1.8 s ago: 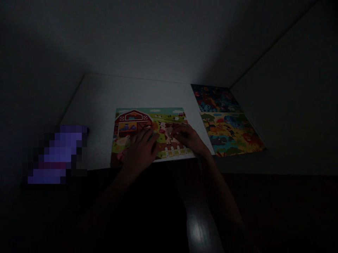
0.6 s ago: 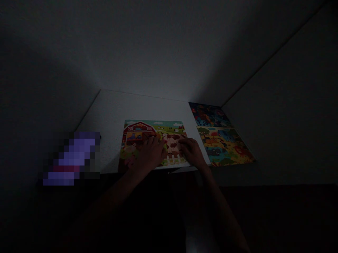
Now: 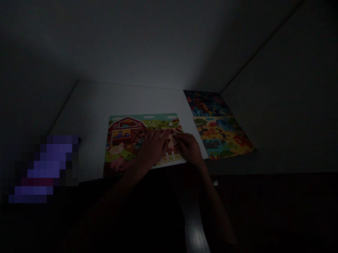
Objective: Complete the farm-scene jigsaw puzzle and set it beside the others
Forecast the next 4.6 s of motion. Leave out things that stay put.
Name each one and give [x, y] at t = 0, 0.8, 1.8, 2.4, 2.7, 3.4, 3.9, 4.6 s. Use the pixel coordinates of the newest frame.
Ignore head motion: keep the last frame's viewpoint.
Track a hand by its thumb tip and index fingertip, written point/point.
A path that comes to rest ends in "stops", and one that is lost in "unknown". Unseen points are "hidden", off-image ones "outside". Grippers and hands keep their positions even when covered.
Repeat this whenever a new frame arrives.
farm-scene jigsaw puzzle: [144, 138] [144, 138] [144, 138] [144, 138] [144, 138] [147, 138] [145, 140] [153, 141]
left hand: [168, 141]/[171, 131] [168, 143]/[170, 139] stops
right hand: [180, 141]/[173, 137] [184, 144]/[177, 144] [179, 150]/[173, 150] [172, 152]/[167, 149] [172, 149]/[167, 144] [169, 145]/[169, 135] [167, 145]/[170, 134] [175, 149]/[178, 136]

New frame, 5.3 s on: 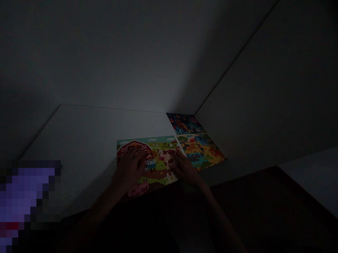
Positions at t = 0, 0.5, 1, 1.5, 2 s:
dark blue jigsaw puzzle: [185, 124] [186, 124] [186, 124] [183, 123] [175, 123]
left hand: [145, 158]/[145, 151] [132, 160]/[131, 149] [134, 160]/[132, 150] stops
right hand: [172, 165]/[171, 155] [183, 125]/[185, 124] [183, 124]/[188, 124] [181, 124]/[186, 124] [171, 125]/[178, 125]

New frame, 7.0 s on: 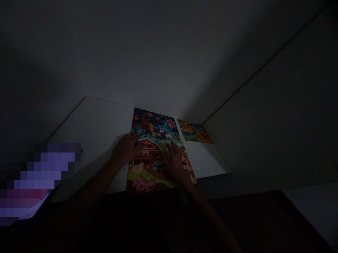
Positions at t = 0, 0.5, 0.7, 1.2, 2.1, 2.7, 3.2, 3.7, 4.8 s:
farm-scene jigsaw puzzle: [159, 161] [159, 161] [159, 161] [161, 161] [185, 160] [196, 158] [203, 158] [206, 158] hidden
left hand: [138, 142]/[141, 137] [138, 142]/[141, 138] [140, 139]/[143, 135] [140, 136]/[143, 131] stops
right hand: [162, 154]/[166, 144] [159, 158]/[165, 148] [158, 157]/[165, 148] [158, 158]/[164, 148] [183, 158]/[186, 150] [196, 156]/[197, 149] [201, 156]/[202, 150] [206, 154]/[206, 149] unknown

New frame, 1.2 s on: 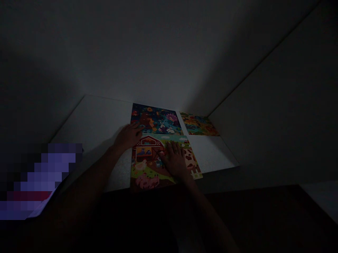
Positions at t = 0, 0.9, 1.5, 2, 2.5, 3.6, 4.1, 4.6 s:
farm-scene jigsaw puzzle: [163, 157] [189, 154] [201, 152] [208, 151] [212, 151] hidden [214, 151] [214, 151]
right hand: [160, 154]/[167, 142] [187, 152]/[190, 143] [201, 150]/[202, 142] [207, 149]/[208, 143] [212, 147]/[212, 141] unknown

